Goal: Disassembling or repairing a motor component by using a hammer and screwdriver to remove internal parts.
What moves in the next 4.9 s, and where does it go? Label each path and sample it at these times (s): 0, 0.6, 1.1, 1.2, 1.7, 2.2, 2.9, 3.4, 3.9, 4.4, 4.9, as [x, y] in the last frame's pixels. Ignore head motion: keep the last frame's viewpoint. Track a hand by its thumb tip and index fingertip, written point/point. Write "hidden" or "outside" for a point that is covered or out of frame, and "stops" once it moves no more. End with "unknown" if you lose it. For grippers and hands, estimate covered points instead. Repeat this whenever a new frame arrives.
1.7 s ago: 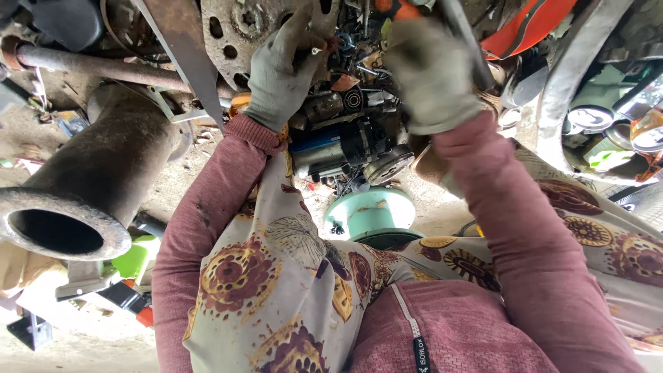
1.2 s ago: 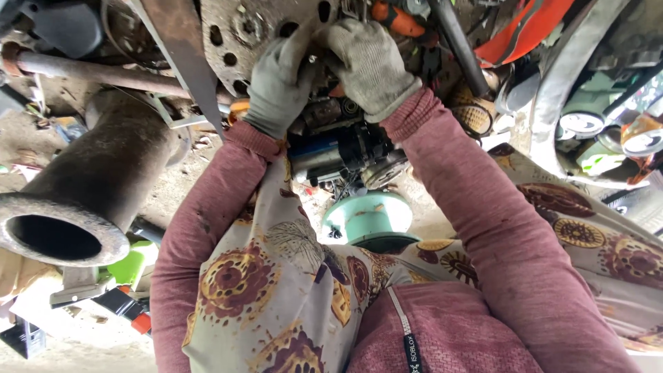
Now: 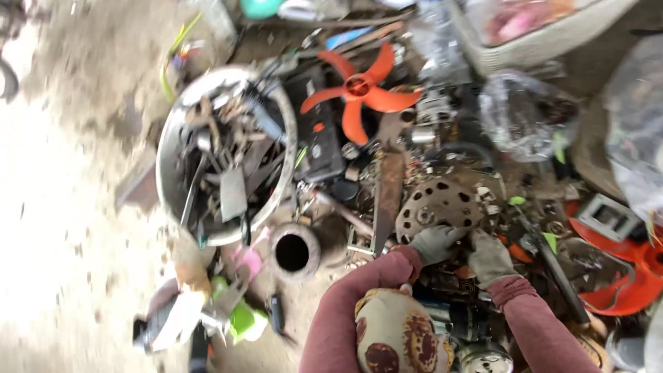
metal hammer with dark handle: [549, 264] [549, 264] [549, 264] [549, 264] [532, 266] [558, 317] [499, 293] [511, 294] [504, 299] [544, 299] [550, 314]
left hand: [458, 247]/[468, 224] [464, 263]/[471, 250] [460, 255]/[469, 246] [461, 257]/[469, 250] [451, 256]/[462, 249] [467, 263]/[475, 255] [473, 259]/[479, 254] [473, 256]/[481, 251] [467, 261]/[476, 251] [469, 262]/[480, 255] [467, 249]/[474, 236]
right hand: [472, 251]/[471, 234] [476, 263]/[478, 248] [542, 265]/[567, 259] [534, 269]/[553, 258] [529, 280]/[518, 270] [535, 312]/[534, 310] [488, 307]/[503, 309] [496, 302]/[516, 298] [496, 304]/[513, 304] [515, 307]/[523, 304] [530, 325]/[547, 326]

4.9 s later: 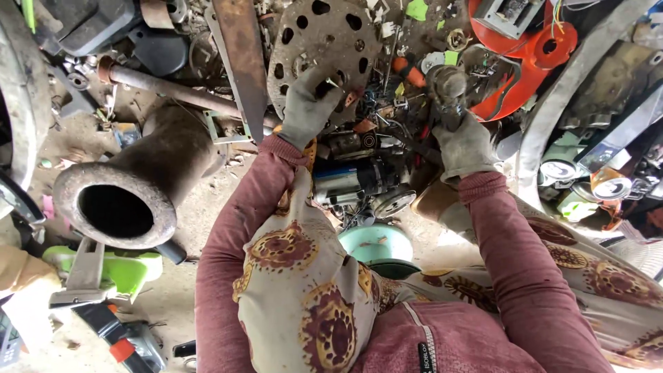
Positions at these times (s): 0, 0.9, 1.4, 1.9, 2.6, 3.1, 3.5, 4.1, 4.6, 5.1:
metal hammer with dark handle: [449, 100] [436, 109] [395, 120] [419, 104] [436, 96] [457, 74] [430, 82] stops
left hand: [338, 89]/[338, 66] [358, 100]/[359, 82] [358, 104]/[355, 66] [330, 130]/[331, 121] [319, 136]/[323, 138] [317, 89]/[314, 59] [321, 97]/[318, 68] [321, 99]/[318, 76] stops
right hand: [435, 128]/[450, 116] [428, 133]/[441, 122] [397, 143]/[413, 131] [438, 115]/[429, 111] [415, 128]/[420, 112] [443, 107]/[468, 100] [359, 102]/[354, 77] [343, 131]/[367, 92] [356, 113]/[352, 93] [420, 98]/[439, 82]

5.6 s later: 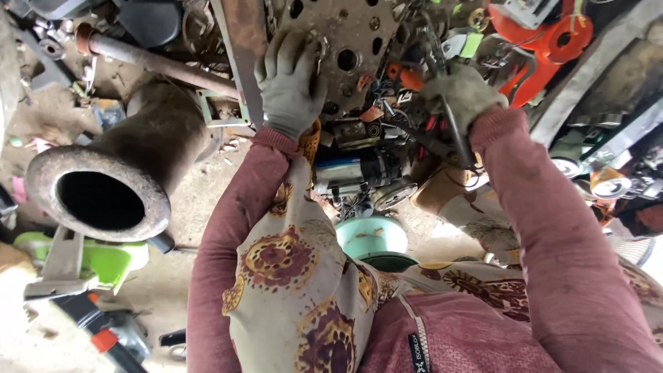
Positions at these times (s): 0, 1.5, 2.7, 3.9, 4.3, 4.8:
metal hammer with dark handle: [443, 88] [456, 85] outside stops
small copper motor part: [363, 82] hidden outside hidden hidden hidden
right hand: [423, 96]/[432, 87] [447, 113]/[469, 101] outside unknown

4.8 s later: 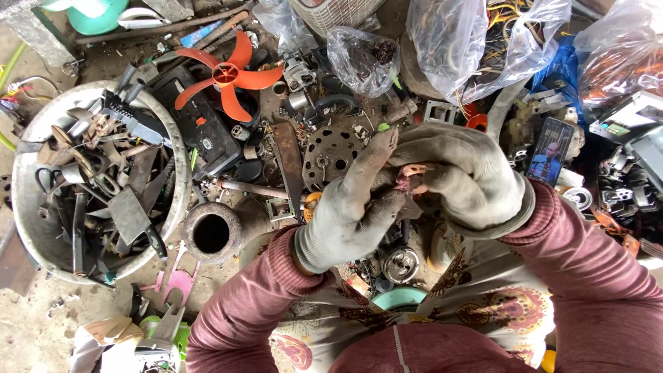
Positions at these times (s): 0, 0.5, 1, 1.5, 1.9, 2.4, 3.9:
small copper motor part: [407, 179] [402, 173] [408, 173] [403, 180] [394, 186] [387, 185] [364, 173]
left hand: [394, 197]/[385, 137] [391, 190]/[379, 129] [398, 201]/[383, 141] [393, 200]/[381, 142] [386, 197]/[374, 140] [374, 186]/[371, 165] [360, 177]/[351, 147]
right hand: [433, 181]/[398, 155] [445, 158]/[391, 153] [441, 143]/[397, 155] [435, 159]/[394, 160] [435, 184]/[397, 155] [404, 212]/[396, 165] [373, 191]/[365, 179]

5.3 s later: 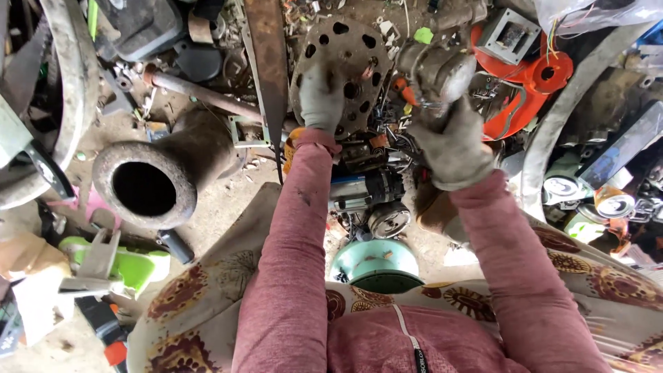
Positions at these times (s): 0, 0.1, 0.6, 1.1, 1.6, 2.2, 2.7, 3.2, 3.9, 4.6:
metal hammer with dark handle: [437, 91] [407, 91] [434, 53] [398, 57] [380, 61] [436, 84] [421, 70] [460, 57] [453, 87] [449, 106]
small copper motor part: [368, 72] [368, 72] [368, 72] [368, 72] [368, 72] [354, 70] [346, 76] [349, 81] hidden hidden
left hand: [341, 74]/[330, 46] [325, 73]/[310, 50] [323, 76]/[306, 56] [306, 79]/[289, 59] [303, 75]/[290, 58] [343, 64]/[333, 44] [334, 81]/[321, 57] [345, 82]/[327, 51] [230, 61]/[229, 47] [265, 288]/[244, 236]
right hand: [411, 123]/[427, 88] [397, 116]/[408, 90] [408, 90]/[428, 61] [376, 88]/[407, 57] [373, 104]/[384, 72] [410, 123]/[427, 100] [391, 91]/[412, 69] [430, 90]/[452, 64] [424, 117]/[434, 106] [444, 147]/[450, 139]

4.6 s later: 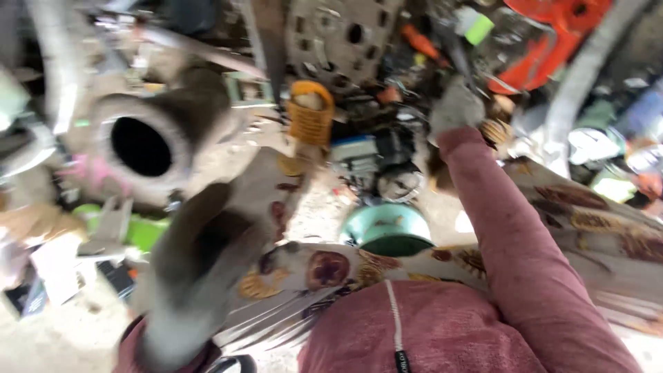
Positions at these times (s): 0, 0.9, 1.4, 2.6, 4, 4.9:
metal hammer with dark handle: [457, 54] hidden hidden hidden [464, 65] [415, 57]
small copper motor part: hidden outside outside hidden [362, 41] [356, 39]
red-handled pliers: hidden [402, 128] outside hidden hidden hidden
left hand: [252, 243]/[228, 191] [221, 265]/[176, 209] [158, 287]/[89, 242] outside [354, 53]/[348, 29] [352, 48]/[338, 24]
right hand: [450, 101]/[458, 91] [402, 124]/[397, 96] [10, 187]/outside outside/[229, 372] [452, 89]/[469, 78] [394, 95]/[415, 74]

